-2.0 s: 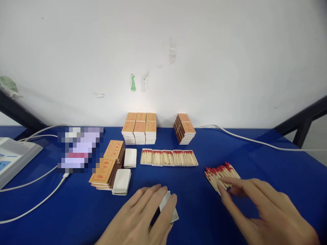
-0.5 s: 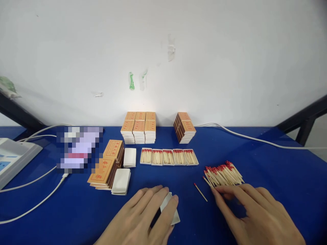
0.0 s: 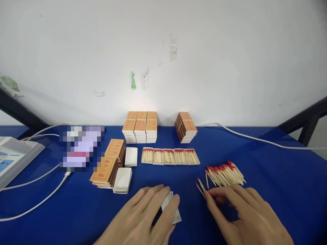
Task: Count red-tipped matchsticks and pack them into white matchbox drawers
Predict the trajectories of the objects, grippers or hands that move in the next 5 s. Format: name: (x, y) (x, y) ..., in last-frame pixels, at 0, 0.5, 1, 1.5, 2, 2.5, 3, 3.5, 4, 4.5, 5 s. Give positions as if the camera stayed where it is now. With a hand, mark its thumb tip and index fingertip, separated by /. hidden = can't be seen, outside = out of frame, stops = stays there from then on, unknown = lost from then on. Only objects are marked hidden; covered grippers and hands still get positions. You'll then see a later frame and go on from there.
red-tipped matchstick: (207, 180) (207, 180) (207, 180) (203, 181) (202, 191) (202, 191) (202, 191) hidden hidden hidden hidden
red-tipped matchstick: hidden hidden hidden hidden hidden (208, 176) (209, 186) (200, 191) (200, 192) (200, 192) hidden
red-tipped matchstick: hidden hidden hidden hidden hidden hidden hidden hidden (207, 175) (202, 186) (202, 193)
right hand: (209, 194)/(209, 196) (208, 196)/(213, 196) (202, 191)/(208, 196) (210, 187)/(212, 190) unknown

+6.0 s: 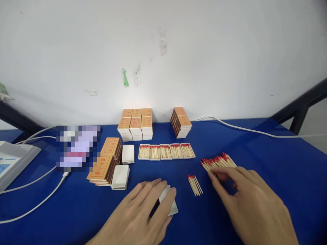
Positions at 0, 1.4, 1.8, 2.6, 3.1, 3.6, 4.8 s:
red-tipped matchstick: (205, 167) (199, 180) (199, 181) (199, 181) (199, 181) (199, 180) (197, 183)
right hand: (215, 173)/(213, 173) (203, 182)/(206, 188) (204, 182)/(206, 187) (200, 182)/(205, 188) (198, 182)/(205, 187) (200, 181)/(205, 188) (211, 175)/(210, 177)

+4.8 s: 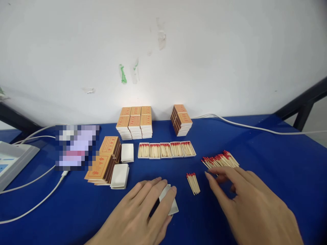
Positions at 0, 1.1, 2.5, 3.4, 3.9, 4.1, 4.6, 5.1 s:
red-tipped matchstick: (206, 165) (201, 170) (200, 184) (198, 181) (200, 183) stops
right hand: (212, 174)/(211, 175) (209, 171)/(209, 177) (202, 180)/(205, 188) (202, 181)/(205, 187) (203, 181)/(204, 186) (204, 180)/(203, 182) (217, 167)/(213, 169) (216, 169)/(216, 174)

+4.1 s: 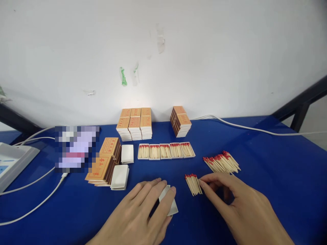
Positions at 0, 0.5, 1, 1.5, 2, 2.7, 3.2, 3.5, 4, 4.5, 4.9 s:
red-tipped matchstick: hidden (207, 165) (207, 165) (196, 178) (192, 178) (195, 184) (196, 181) (195, 180) hidden hidden hidden
red-tipped matchstick: hidden hidden hidden hidden hidden hidden hidden hidden (207, 166) (203, 169) (202, 173)
right hand: (203, 180)/(202, 183) (216, 168)/(212, 169) (215, 169)/(216, 175) (198, 177)/(204, 187) (193, 178)/(199, 188) (196, 180)/(204, 193) (195, 179)/(200, 189) (197, 176)/(201, 188) (214, 170)/(212, 170) (213, 173)/(211, 177) (211, 178)/(212, 185)

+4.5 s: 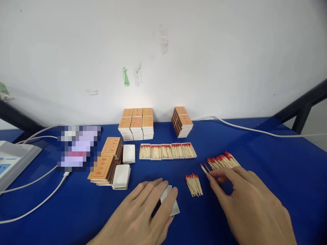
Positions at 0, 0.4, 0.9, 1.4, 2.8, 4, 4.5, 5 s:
red-tipped matchstick: (205, 170) (204, 174) (205, 184) (201, 183) (200, 184) hidden hidden hidden
red-tipped matchstick: (208, 168) (208, 168) (208, 168) (208, 168) (203, 173) (202, 179) (201, 184) hidden
right hand: (215, 174)/(212, 178) (213, 179)/(214, 186) (207, 183)/(214, 194) (203, 180)/(205, 184) (209, 174)/(213, 181) (206, 178)/(208, 186) (216, 170)/(214, 171) (215, 169)/(215, 177)

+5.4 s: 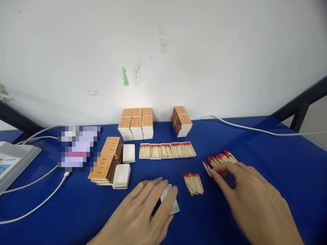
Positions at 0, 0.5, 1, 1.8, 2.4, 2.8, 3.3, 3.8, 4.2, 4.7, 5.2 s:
red-tipped matchstick: (206, 169) (204, 166) (205, 177) (205, 173) (202, 178) (205, 182) (205, 182) (201, 182) hidden hidden hidden
red-tipped matchstick: hidden hidden hidden hidden hidden hidden hidden hidden (210, 165) (210, 168) (199, 179)
right hand: (214, 167)/(215, 176) (210, 165)/(212, 175) (210, 178)/(213, 185) (210, 173)/(211, 183) (206, 172)/(209, 179) (204, 168)/(201, 170) (205, 172)/(201, 175) (216, 170)/(212, 168) (217, 167)/(215, 169) (213, 171)/(215, 175) (199, 181)/(201, 187)

